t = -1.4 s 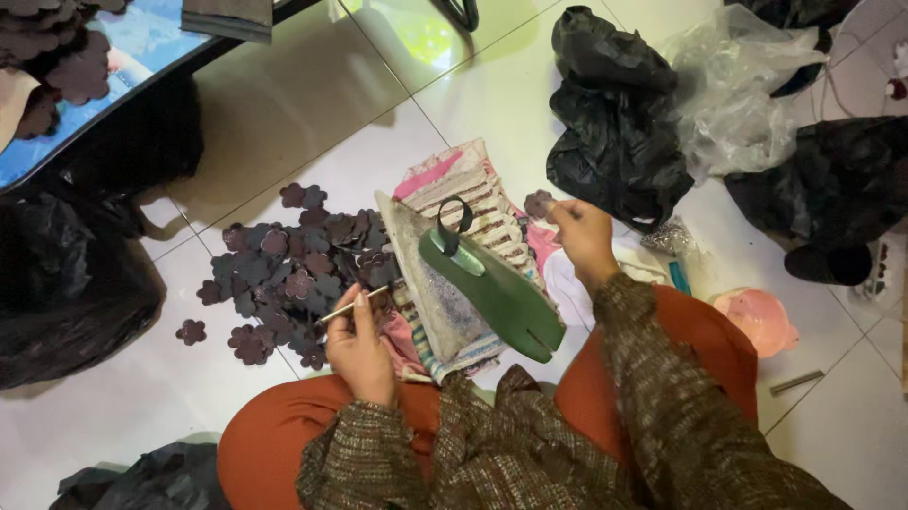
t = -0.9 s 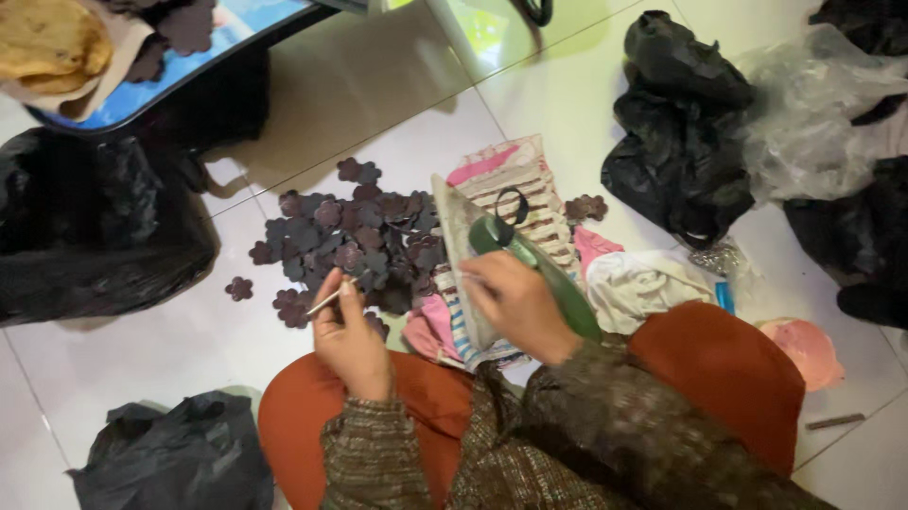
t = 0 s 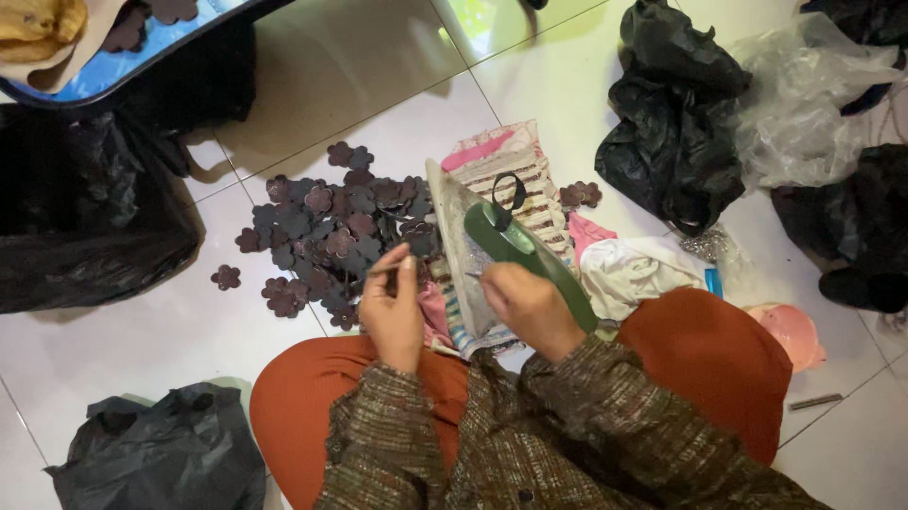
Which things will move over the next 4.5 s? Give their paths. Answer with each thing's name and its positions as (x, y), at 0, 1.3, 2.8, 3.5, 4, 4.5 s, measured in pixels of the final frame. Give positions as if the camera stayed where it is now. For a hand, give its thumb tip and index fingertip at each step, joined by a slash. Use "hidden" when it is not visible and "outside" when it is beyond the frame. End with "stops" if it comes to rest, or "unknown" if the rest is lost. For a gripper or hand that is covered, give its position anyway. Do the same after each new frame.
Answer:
green shoe last: (528, 261) (527, 272) (729, 305) (669, 312) (535, 321) (533, 311)
thin metal punch: (387, 268) (456, 282) hidden hidden hidden hidden
left hand: (407, 265)/(405, 252) (462, 290)/(466, 282) (480, 301)/(484, 287) stops
right hand: (489, 287)/(487, 274) (552, 271)/(552, 248) (583, 407)/(621, 317) (586, 403)/(610, 330) (543, 395)/(577, 317) (529, 375)/(564, 294)

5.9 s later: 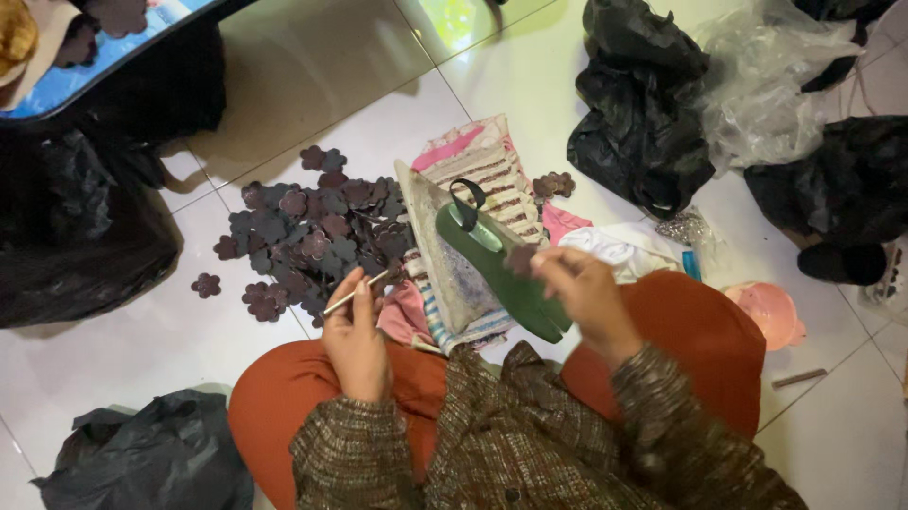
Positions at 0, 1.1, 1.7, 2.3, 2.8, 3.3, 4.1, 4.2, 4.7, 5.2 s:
green shoe last: (502, 269) (502, 269) (502, 269) (500, 264) (497, 264) (486, 252) (495, 300) (496, 298) (710, 335) (653, 357)
thin metal punch: (355, 293) (360, 274) (425, 275) (422, 276) (439, 285) hidden hidden hidden hidden hidden
brown leather flower cutout: (521, 261) (522, 192) stops
left hand: (361, 287)/(360, 272) (356, 269)/(361, 256) (441, 280)/(438, 270) (437, 280)/(435, 273) (449, 290)/(451, 281) (463, 292)/(466, 281) (455, 297)/(455, 294) (457, 293)/(457, 290) (464, 289)/(468, 288) (466, 290)/(467, 286)
right hand: (542, 264)/(535, 266) (448, 299)/(441, 284) (502, 300)/(502, 280) (528, 276)/(531, 249) (522, 278)/(530, 250) (499, 312)/(526, 242) (501, 360)/(526, 276) (507, 355)/(527, 278) (553, 382)/(581, 300) (598, 282)/(542, 346)

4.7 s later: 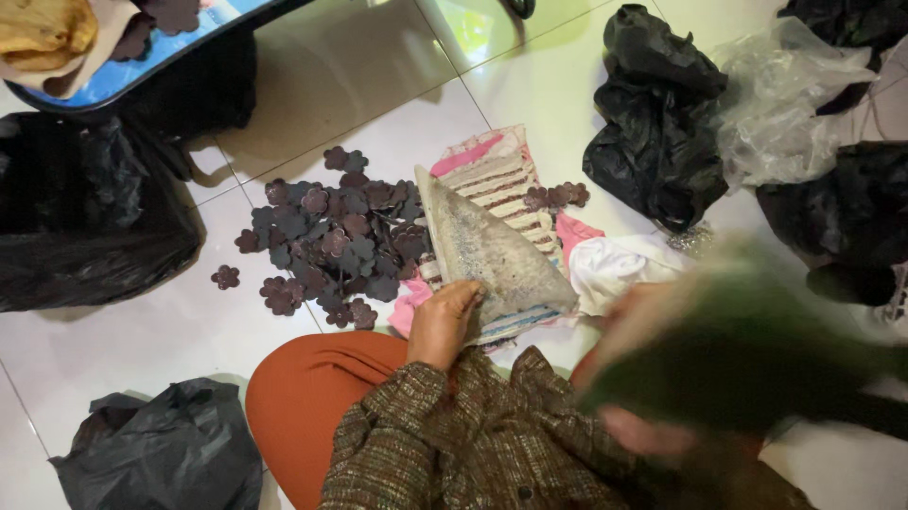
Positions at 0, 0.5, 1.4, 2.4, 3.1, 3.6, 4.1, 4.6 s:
green shoe last: (724, 347) (675, 360) (511, 257) (529, 269) stops
thin metal punch: hidden hidden (456, 290) (375, 278) (349, 282) (358, 277) (319, 292) (154, 396)
small pink bowl: (773, 332) (773, 332) (773, 332) (773, 332) (773, 332) (776, 323) (571, 186) (228, 342)
brown leather flower cutout: hidden hidden (490, 290) (546, 251) hidden hidden hidden hidden
left hand: (475, 295)/(479, 294) (477, 296)/(478, 292) (468, 296)/(469, 285) (379, 272)/(383, 263) (339, 276)/(359, 275) (351, 269)/(365, 261) (314, 289)/(327, 270) (148, 388)/(147, 370)
right hand: (563, 389)/(594, 309) (615, 290)/(561, 349) (517, 286)/(533, 255) (563, 263)/(552, 264) (800, 322)/(825, 324) (778, 329)/(783, 350) (618, 188)/(628, 172) (258, 314)/(268, 288)

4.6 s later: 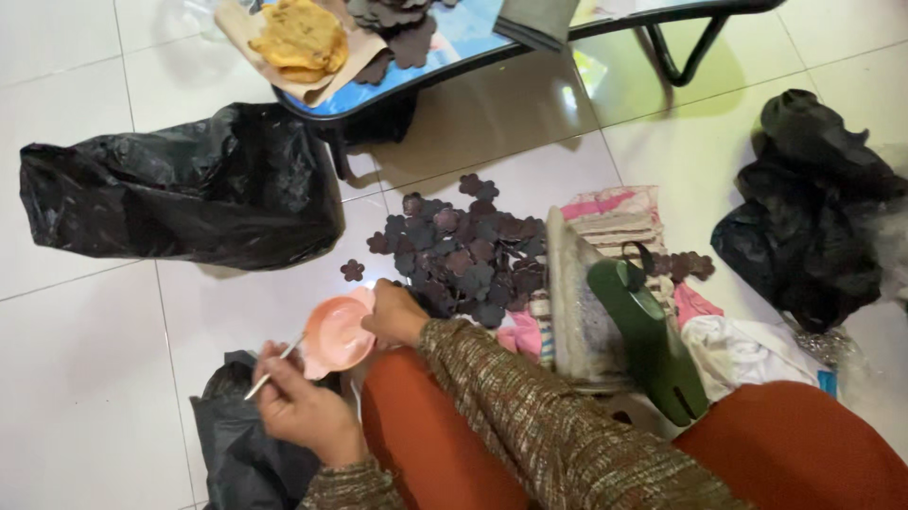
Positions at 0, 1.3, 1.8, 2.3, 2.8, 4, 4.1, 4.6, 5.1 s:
green shoe last: (647, 337) (647, 337) (647, 337) (647, 337) (647, 337) (633, 333) (633, 333) (627, 321) (872, 491)
thin metal punch: (275, 367) (359, 297) (415, 297) (422, 289) (522, 331) (532, 327) (535, 329) hidden hidden
small pink bowl: (340, 333) (365, 303) stops
brown leather flower cutout: hidden hidden (469, 265) (624, 326) (588, 348) (612, 348) stops
left hand: (274, 359)/(273, 342) (364, 297)/(363, 292) (413, 292)/(417, 278) (429, 284)/(429, 270) (533, 329)/(534, 317) (545, 332)/(548, 328) (549, 335)/(552, 330) (574, 352)/(585, 338) (565, 346)/(577, 332)
right hand: (363, 312)/(374, 290) (468, 324)/(466, 308) (473, 267)/(474, 252) (613, 338)/(609, 328) (594, 344)/(576, 329) (620, 370)/(652, 315) (620, 370)/(652, 315) (616, 381)/(659, 310) (691, 492)/(751, 417)

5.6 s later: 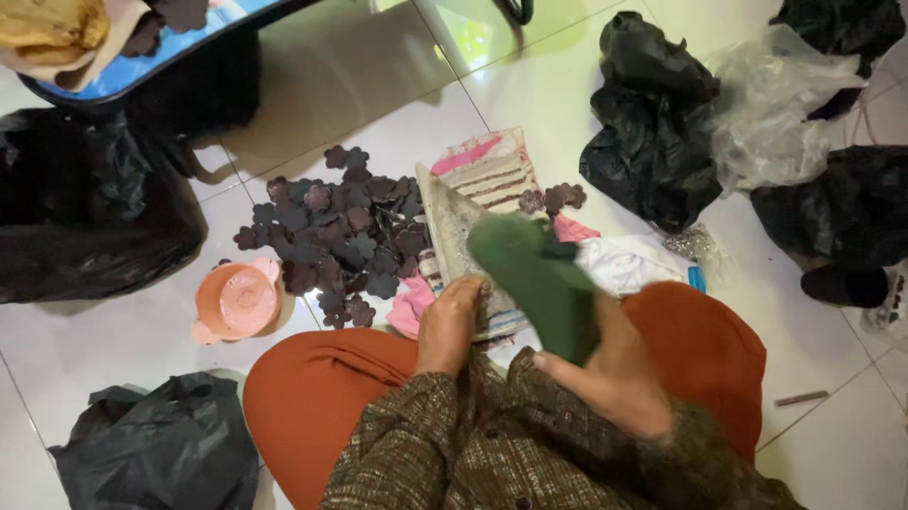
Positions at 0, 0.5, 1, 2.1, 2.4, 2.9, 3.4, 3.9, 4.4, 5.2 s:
green shoe last: (539, 286) (521, 306) (515, 298) (501, 242) (514, 250) stops
thin metal punch: hidden hidden hidden (443, 289) (455, 303) (424, 292) (296, 283) (325, 273) (330, 273) (430, 283)
brown leather flower cutout: (482, 289) (482, 289) (482, 289) (482, 289) (488, 285) (496, 295) (572, 217) (553, 203) stops
left hand: (469, 296)/(477, 284) (470, 299)/(478, 287) (470, 300)/(475, 290) (454, 294)/(455, 282) (470, 304)/(469, 290) (435, 293)/(434, 287) (305, 275)/(299, 261) (325, 268)/(329, 257) (332, 267)/(335, 257) (449, 281)/(453, 278)
right hand: (545, 367)/(586, 303) (533, 369)/(561, 293) (528, 365)/(550, 298) (504, 290)/(539, 232) (506, 291)/(517, 270) (509, 296)/(509, 294) (582, 214)/(580, 210) (415, 260)/(406, 241) (420, 271)/(418, 263) (511, 311)/(503, 294)

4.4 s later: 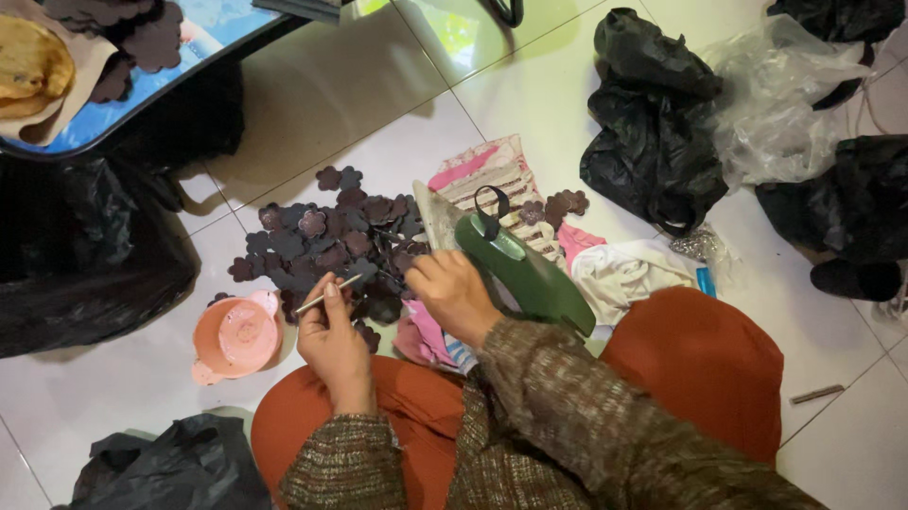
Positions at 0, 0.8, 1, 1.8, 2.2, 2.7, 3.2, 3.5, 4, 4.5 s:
green shoe last: (525, 273) (525, 273) (519, 278) (522, 278) (521, 277) (512, 269) (542, 272) (653, 356) (563, 318) (535, 326)
thin metal punch: (328, 293) (431, 295) (439, 291) (442, 296) (442, 296) hidden hidden hidden hidden hidden
left hand: (330, 288)/(332, 277) (451, 292)/(454, 288) (455, 294)/(459, 291) (456, 298)/(460, 293) (459, 300)/(461, 296) (480, 308)/(480, 302) stops
right hand: (421, 287)/(418, 279) (516, 322)/(508, 305) (552, 296)/(551, 280) (552, 286)/(551, 270) (552, 286)/(552, 270) (510, 330)/(544, 247) (545, 348)/(576, 275) (573, 404)/(595, 340) (576, 399)/(596, 319) (553, 381)/(585, 305)

